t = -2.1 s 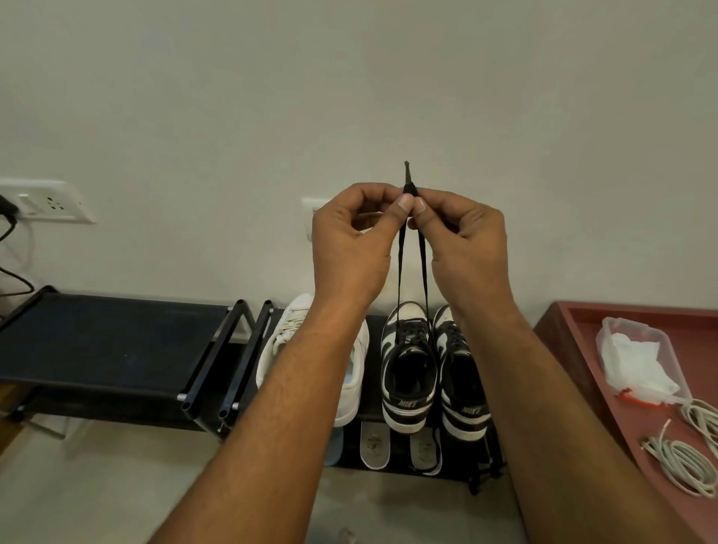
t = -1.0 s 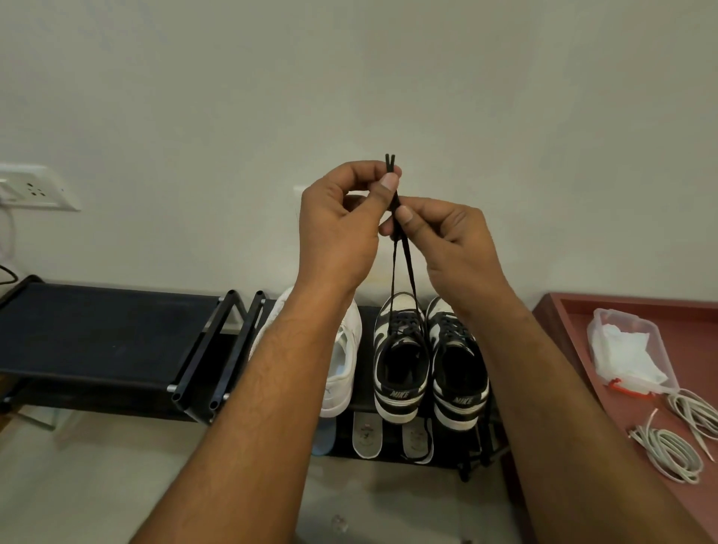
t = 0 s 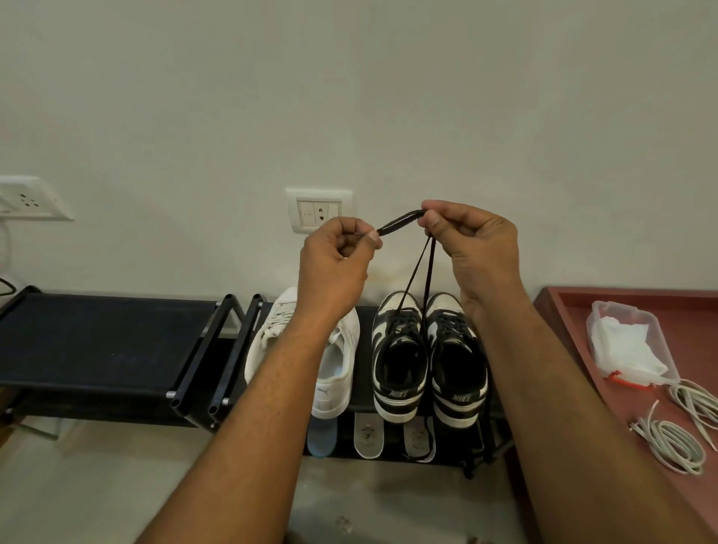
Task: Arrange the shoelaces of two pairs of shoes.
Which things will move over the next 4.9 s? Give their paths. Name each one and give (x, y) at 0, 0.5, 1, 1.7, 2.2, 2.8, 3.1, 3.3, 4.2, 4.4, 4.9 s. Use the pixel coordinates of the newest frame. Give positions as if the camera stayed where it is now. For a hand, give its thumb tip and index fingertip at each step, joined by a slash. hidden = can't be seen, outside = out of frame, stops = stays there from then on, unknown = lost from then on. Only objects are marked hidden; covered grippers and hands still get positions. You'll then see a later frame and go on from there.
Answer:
black shoelace: (421, 221) (410, 231) (402, 256) (395, 258) (397, 285) (388, 293) (387, 294) (390, 296) (404, 311) (403, 310) (400, 319)
left hand: (372, 238)/(373, 235) (393, 263)/(388, 261) (406, 279)/(412, 258) (385, 269)/(392, 270) (387, 260)/(388, 261) (386, 261)/(389, 265) (369, 274)/(367, 270) (380, 294)/(392, 239) (404, 316)/(413, 311) (403, 315)/(412, 310) (396, 323)/(403, 326)
right hand: (428, 219)/(429, 208) (414, 220)/(415, 207) (396, 230)/(391, 220) (421, 239)/(410, 227) (410, 295)/(404, 286) (387, 302)/(378, 309) (398, 301)/(389, 294) (407, 300)/(395, 296) (406, 297)/(396, 292) (404, 297)/(392, 293) (402, 303)/(396, 294)

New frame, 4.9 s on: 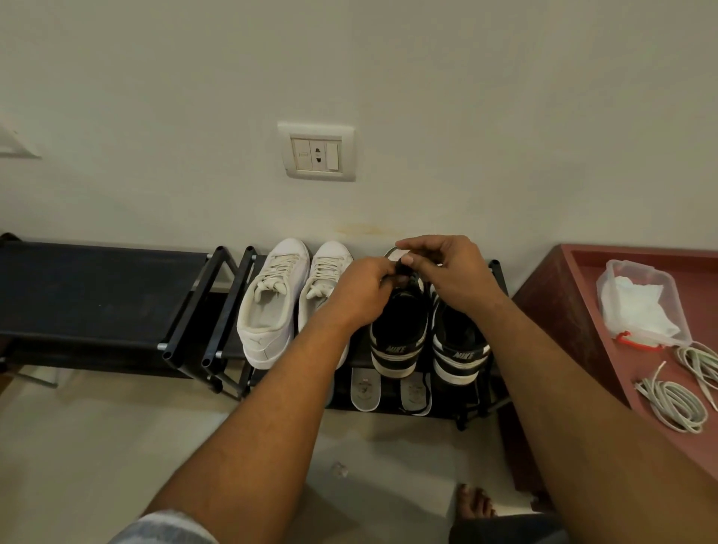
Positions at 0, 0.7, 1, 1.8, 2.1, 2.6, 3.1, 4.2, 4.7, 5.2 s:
black shoelace: (403, 273) (401, 285) (404, 292) (395, 296) (391, 296) (399, 286) (400, 286) (399, 287) (403, 289) (423, 280)
left hand: (398, 277)/(406, 281) (392, 300)/(401, 296) (400, 299)/(411, 263) (389, 305)/(389, 284) (381, 308)/(385, 291) (376, 311)/(383, 296) (373, 308)/(379, 294) (374, 308)/(377, 293) (375, 309)/(379, 293) (475, 309)/(441, 301)
right hand: (406, 255)/(400, 245) (394, 285)/(413, 289) (399, 303)/(413, 301) (412, 312)/(410, 315) (407, 311)/(405, 310) (389, 325)/(394, 327) (363, 332)/(375, 329) (341, 332)/(367, 308) (361, 341)/(386, 328) (483, 317)/(499, 310)

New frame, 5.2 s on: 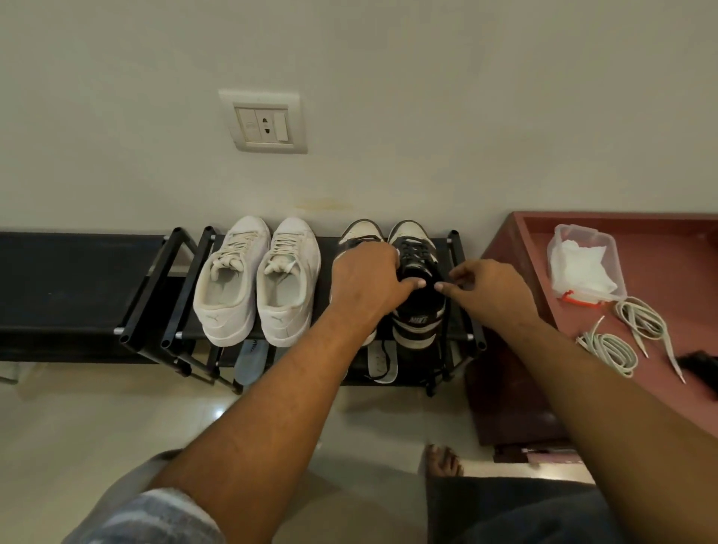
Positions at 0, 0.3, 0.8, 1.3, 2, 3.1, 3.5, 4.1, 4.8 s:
black shoelace: (414, 254) (414, 254) (414, 258) (411, 252) (419, 257) (424, 204) (427, 165) (426, 139) (428, 110)
left hand: (425, 275)/(394, 269) (401, 267)/(391, 264) (405, 255)/(408, 255) (404, 253)/(397, 253) (408, 254)/(403, 253) (418, 174)/(437, 175) (441, 125)/(446, 115) (432, 89)/(429, 77) (441, 48)/(454, 27)
right hand: (435, 282)/(451, 276) (435, 283)/(451, 285) (434, 267)/(424, 260) (434, 253)/(429, 254) (431, 260)/(433, 252) (443, 182)/(436, 184) (435, 139)/(424, 123) (437, 111)/(438, 90) (439, 82)/(429, 68)

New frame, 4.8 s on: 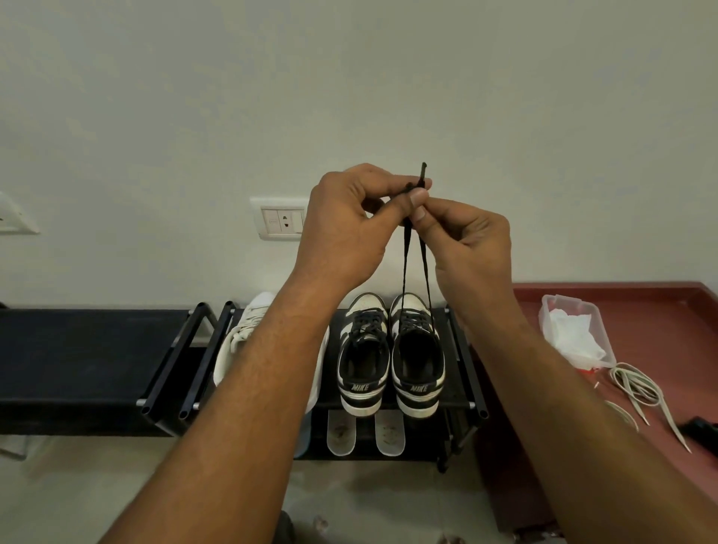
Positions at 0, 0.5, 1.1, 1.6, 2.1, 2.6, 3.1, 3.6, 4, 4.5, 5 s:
black shoelace: (415, 219) (410, 222) (435, 223) (437, 239) (429, 246) (427, 261) (416, 273) (419, 278) (427, 299) (425, 300) (423, 306)
left hand: (417, 191)/(425, 178) (413, 177)/(424, 190) (390, 190)/(395, 193) (429, 252)/(428, 251) (418, 256)/(420, 256) (415, 255)/(423, 252) (411, 255)/(425, 255) (402, 279)/(414, 268) (414, 315)/(430, 305) (421, 313)/(423, 280) (420, 303)/(430, 319)
right hand: (418, 209)/(411, 198) (422, 210)/(403, 201) (438, 225)/(439, 210) (444, 220)/(440, 209) (447, 225)/(443, 213) (445, 265)/(439, 255) (414, 279)/(401, 277) (432, 283)/(422, 273) (434, 289)/(424, 282) (427, 289)/(414, 286) (434, 295)/(422, 288)

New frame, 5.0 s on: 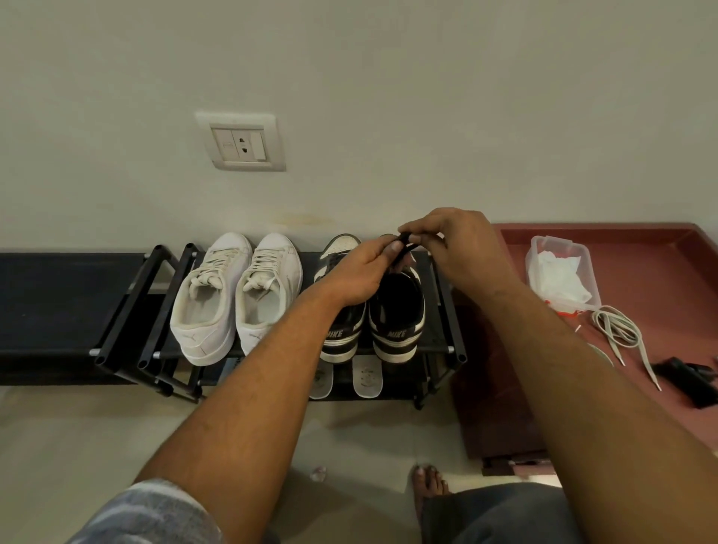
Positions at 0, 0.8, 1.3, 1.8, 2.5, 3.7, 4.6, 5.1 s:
black shoelace: (403, 246) (406, 266) (409, 261) (398, 261) (394, 281) (399, 273) hidden hidden
left hand: (400, 243)/(410, 260) (394, 260)/(396, 253) (392, 264)/(415, 249) (373, 256)/(391, 234) (384, 277)/(394, 272) (382, 277)/(376, 266) (330, 287)/(329, 272) (331, 273)/(322, 278)
right hand: (416, 232)/(402, 224) (405, 272)/(402, 257) (407, 273)/(399, 267) (407, 273)/(400, 267) (411, 293)/(400, 285) (411, 294)/(400, 288) (344, 283)/(340, 275) (343, 274)/(345, 276)

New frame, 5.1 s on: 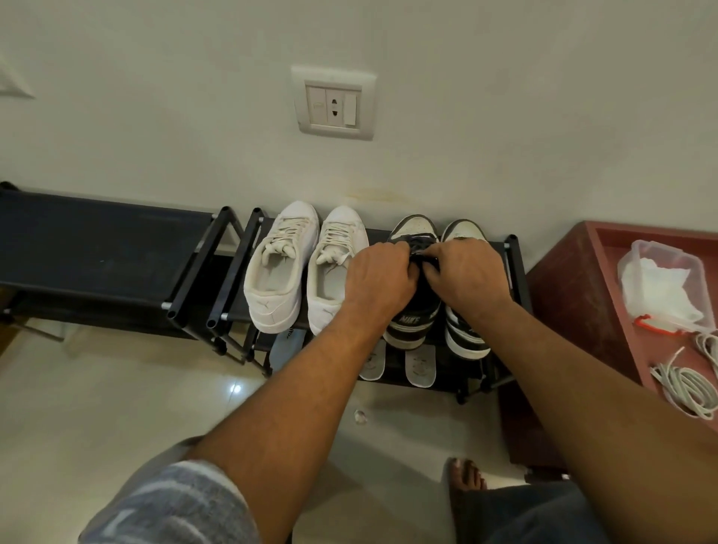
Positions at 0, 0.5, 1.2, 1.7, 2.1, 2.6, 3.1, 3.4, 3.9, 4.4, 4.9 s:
left hand: (411, 255)/(399, 260) (332, 254)/(326, 223) (323, 242)/(317, 252) (322, 246)/(320, 246) (302, 256)/(287, 220) (266, 248)/(274, 224) (263, 233)/(269, 231) (270, 233)/(272, 224) (271, 247)/(262, 228) (391, 262)/(385, 220) (602, 335)/(616, 293)
right hand: (425, 258)/(425, 261) (340, 261)/(354, 235) (344, 243)/(350, 252) (339, 252)/(349, 253) (323, 271)/(331, 224) (288, 246)/(288, 247) (291, 236)/(293, 245) (293, 239)/(293, 244) (287, 252)/(299, 233) (402, 271)/(410, 245) (631, 326)/(631, 297)

